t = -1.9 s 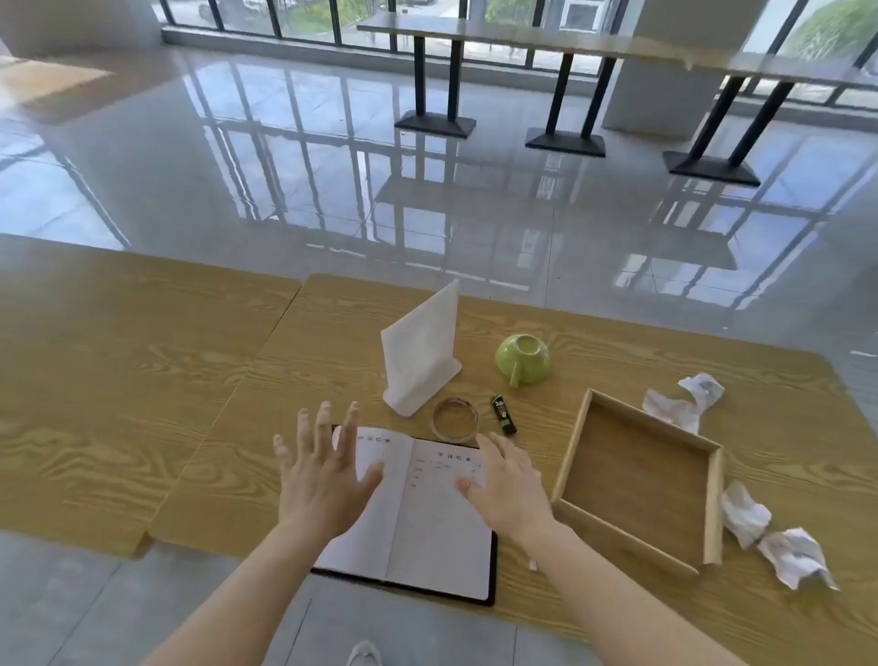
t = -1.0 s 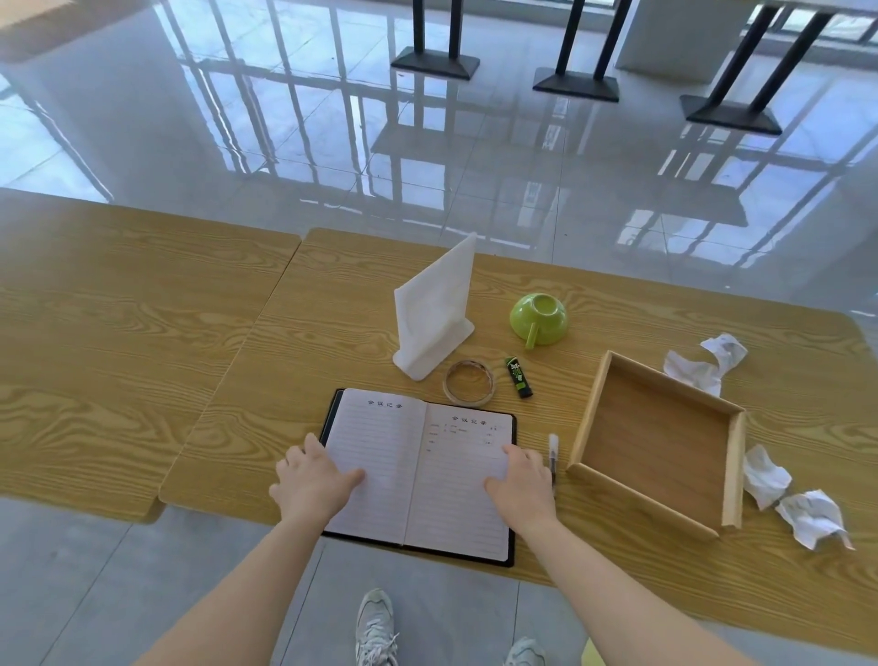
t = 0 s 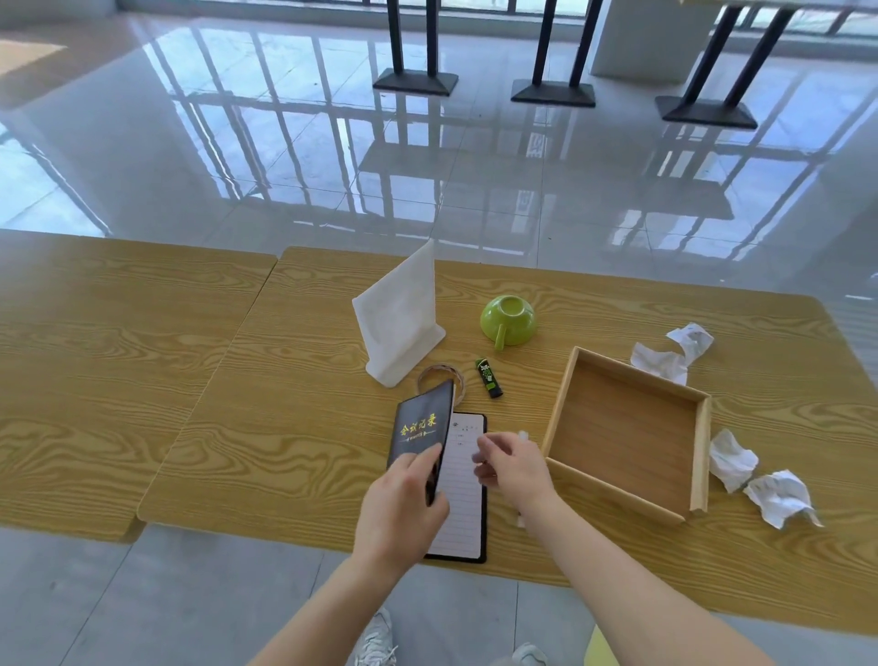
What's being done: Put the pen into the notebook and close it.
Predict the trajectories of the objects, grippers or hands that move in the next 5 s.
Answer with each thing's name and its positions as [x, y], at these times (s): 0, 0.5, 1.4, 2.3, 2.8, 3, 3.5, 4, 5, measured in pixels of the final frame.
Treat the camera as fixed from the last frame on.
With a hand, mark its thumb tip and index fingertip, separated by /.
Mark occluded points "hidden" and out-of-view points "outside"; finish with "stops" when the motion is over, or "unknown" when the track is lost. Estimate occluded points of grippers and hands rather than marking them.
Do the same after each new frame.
black notebook: [432, 474] [435, 480] [437, 482] [437, 477] [437, 479] [420, 477] [410, 478] [435, 478] [439, 480]
pen: [519, 453] [519, 453] [519, 453] [529, 477] [491, 478] [453, 466] [405, 478] hidden hidden
left hand: [442, 492]/[449, 444] [467, 505]/[474, 474] [466, 519]/[443, 469] [483, 482]/[460, 450] [410, 457]/[415, 423] [370, 455]/[388, 420] [356, 462]/[360, 415] [399, 458]/[389, 412] [473, 509]/[474, 472]
right hand: [481, 438]/[476, 443] [489, 453]/[490, 431] [512, 482]/[525, 485] [527, 488]/[530, 487] [491, 482]/[492, 480] [453, 478]/[454, 478] [412, 483]/[403, 477] [475, 476]/[463, 461] [485, 469]/[487, 464]

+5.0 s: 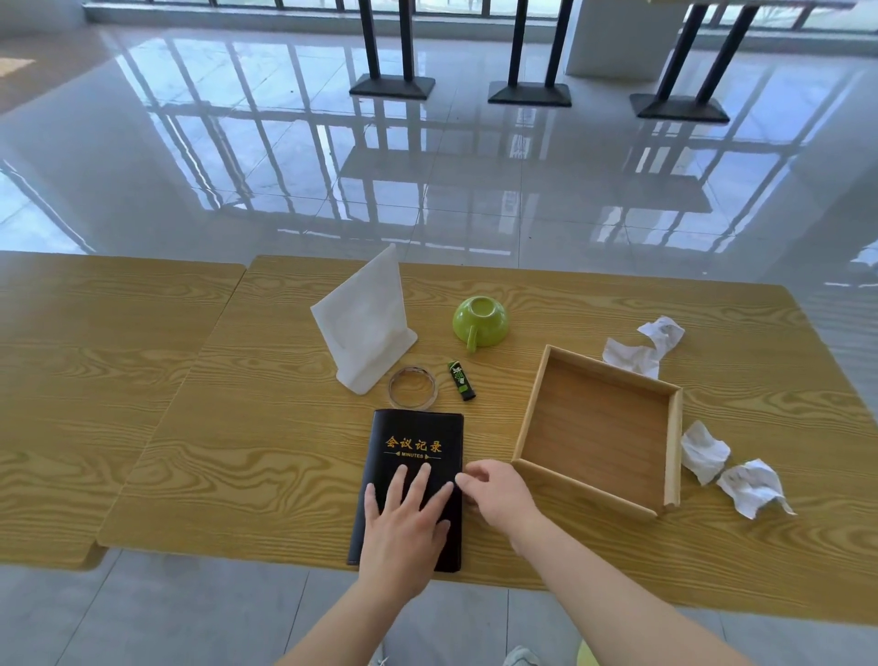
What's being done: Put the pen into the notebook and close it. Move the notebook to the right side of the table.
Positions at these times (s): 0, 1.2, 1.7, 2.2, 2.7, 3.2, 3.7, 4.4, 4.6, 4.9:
black notebook: [410, 488] [427, 479] [510, 451] [572, 415] [643, 394] [754, 381] [803, 396] [792, 388] [788, 379] [780, 362]
left hand: [445, 516]/[446, 478] [424, 510]/[401, 457] [508, 480]/[485, 422] [569, 440]/[550, 381] [631, 411]/[626, 356] [747, 396]/[736, 346] [805, 414]/[784, 375] [798, 442]/[814, 405] [799, 434]/[810, 395] [800, 416]/[805, 377]
right hand: [458, 474]/[460, 469] [460, 487]/[468, 467] [545, 462]/[556, 436] [609, 430]/[630, 403] [674, 415]/[700, 395] [789, 404]/[811, 386] [839, 410]/[850, 393] [816, 434]/[807, 402] [817, 425]/[806, 392] [813, 406]/[800, 374]

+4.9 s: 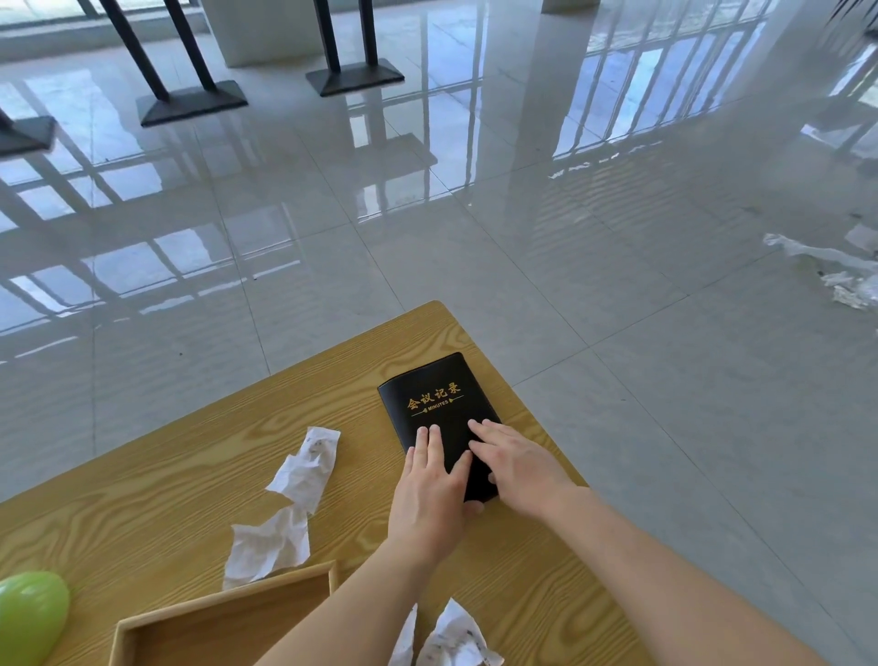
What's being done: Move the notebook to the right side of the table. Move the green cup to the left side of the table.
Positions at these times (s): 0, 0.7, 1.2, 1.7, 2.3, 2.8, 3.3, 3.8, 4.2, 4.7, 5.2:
black notebook: [443, 428] [435, 382] [434, 377] [434, 376] [443, 377] stops
green cup: [29, 619] [29, 619] [29, 619] [29, 619] [29, 619] [29, 619] [29, 619] [29, 619] [29, 619] [29, 622] [3, 658]
left hand: [479, 494]/[468, 438] [478, 432]/[460, 388] [476, 428]/[458, 383] [477, 426]/[459, 381] [422, 448]/[404, 403] [280, 547]/[249, 484] outside outside outside outside outside
right hand: [490, 464]/[467, 429] [487, 406]/[460, 380] [483, 398]/[459, 375] [483, 399]/[461, 377] [448, 423]/[440, 385] [328, 511]/[315, 461] [117, 639]/[110, 571] outside outside [8, 662]/outside outside

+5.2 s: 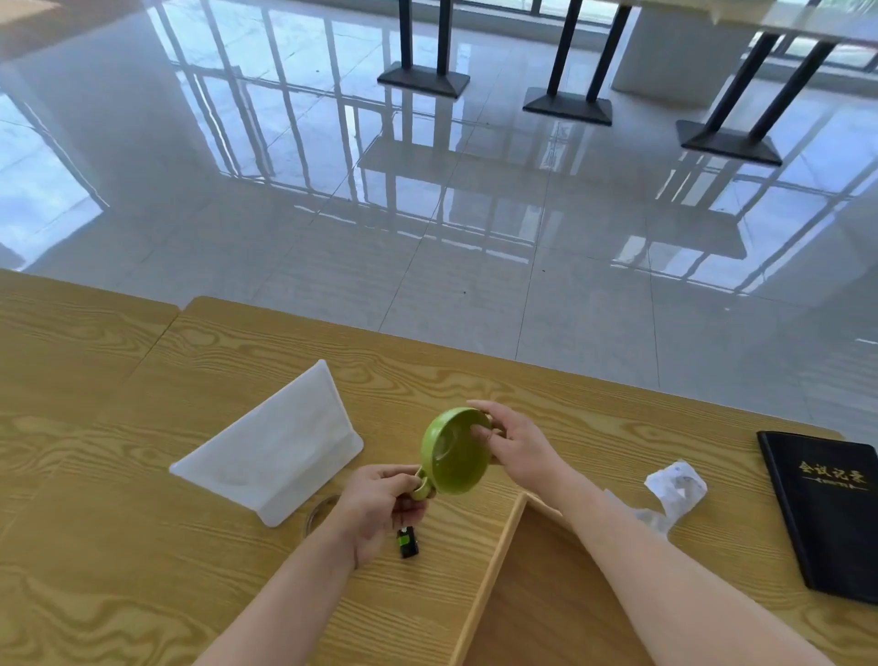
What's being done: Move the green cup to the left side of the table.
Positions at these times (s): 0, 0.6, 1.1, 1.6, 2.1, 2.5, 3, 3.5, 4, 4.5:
green cup: [456, 449] [393, 542] [267, 619] [211, 601] [115, 605] [30, 602] [5, 574] [9, 557] [8, 554] outside
left hand: [417, 483]/[431, 479] [342, 600]/[352, 581] outside outside/[131, 660] outside outside outside outside outside outside
right hand: [470, 427]/[462, 403] [423, 515]/[400, 508] [291, 589]/[288, 569] [238, 577]/[235, 556] outside/[175, 572] outside/[175, 572] outside/[174, 577] outside/[171, 578] outside/[174, 576] outside/[183, 583]

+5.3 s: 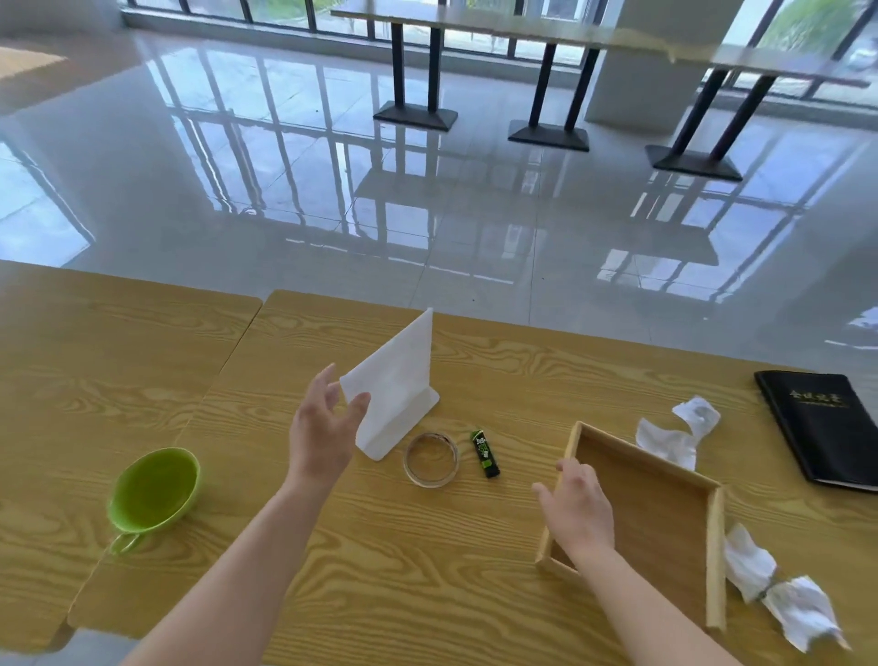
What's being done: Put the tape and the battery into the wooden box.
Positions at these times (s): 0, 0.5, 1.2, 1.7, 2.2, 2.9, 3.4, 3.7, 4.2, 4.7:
white sign stand: [392, 384] [390, 396] [390, 407] [369, 389] [346, 361] [306, 330] [287, 316] [282, 312] [277, 308] [274, 302]
wooden box: [638, 526] [610, 528] [556, 503] [532, 479] [503, 436] [462, 405] [444, 389] stops
clear tape roll: [431, 460] [431, 460] [435, 461] [415, 440] [393, 410] [354, 380] [337, 365] stops
black and green battery: [484, 453] [484, 453] [471, 448] [449, 428] [424, 395] [384, 365] [367, 351] [362, 346] stops
left hand: [364, 394]/[332, 365] [367, 413]/[378, 386] [372, 426]/[367, 375] [346, 404]/[343, 355] [321, 370]/[313, 325] [275, 334]/[267, 291] [257, 317]/[247, 277] [253, 313]/[242, 273] [235, 296]/[244, 280] [223, 290]/[227, 276]
right hand: [538, 482]/[556, 468] [523, 513]/[532, 514] [471, 501]/[480, 502] [448, 475]/[456, 474] [425, 433]/[434, 433] [383, 399]/[389, 399] [363, 383]/[371, 383] [358, 378]/[367, 376] [271, 236]/[302, 230] [258, 240]/[265, 227]

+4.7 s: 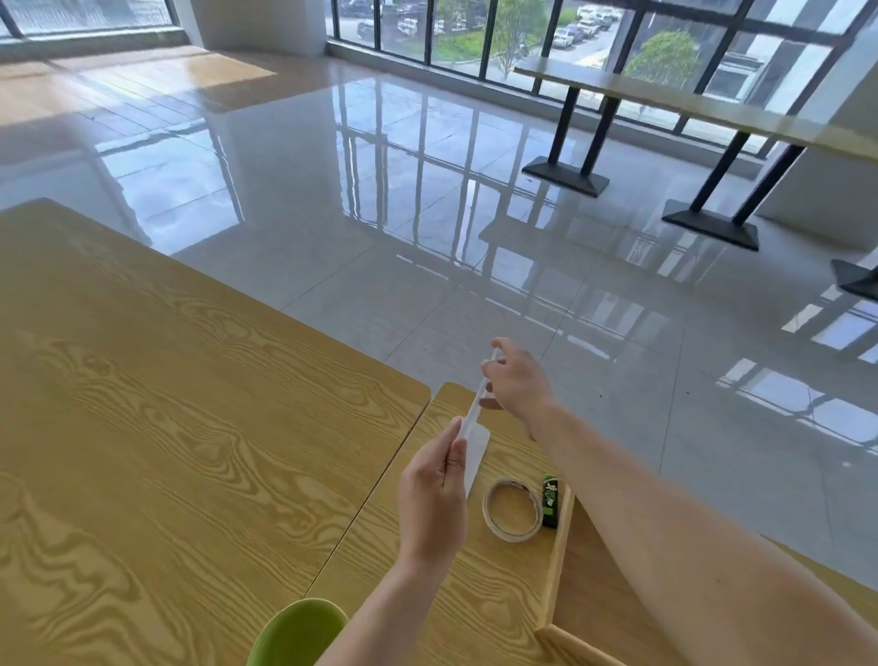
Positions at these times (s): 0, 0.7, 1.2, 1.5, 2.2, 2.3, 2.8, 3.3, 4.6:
white sign stand: [473, 426] [451, 406] [449, 412] stops
clear tape roll: [512, 509] [512, 509] [512, 509] [512, 509] [512, 509] [517, 506] [523, 498] [543, 508] [623, 529]
black and green battery: [550, 503] [550, 503] [550, 503] [550, 503] [548, 511] [545, 510] [599, 502] [584, 513] [587, 504]
left hand: [460, 440]/[462, 415] [430, 411]/[431, 391] [428, 412]/[417, 390] [452, 511]/[459, 495] [524, 533]/[513, 461] [522, 529]/[515, 461] [537, 527]/[512, 459] [563, 540]/[535, 466] [586, 526]/[581, 500]
right hand: [488, 359]/[492, 339] [465, 339]/[470, 323] [485, 333]/[494, 335] [544, 451]/[547, 441] [553, 509]/[550, 477] [550, 510]/[547, 479] [592, 515]/[606, 464] [577, 538]/[586, 482] [616, 552]/[655, 521]

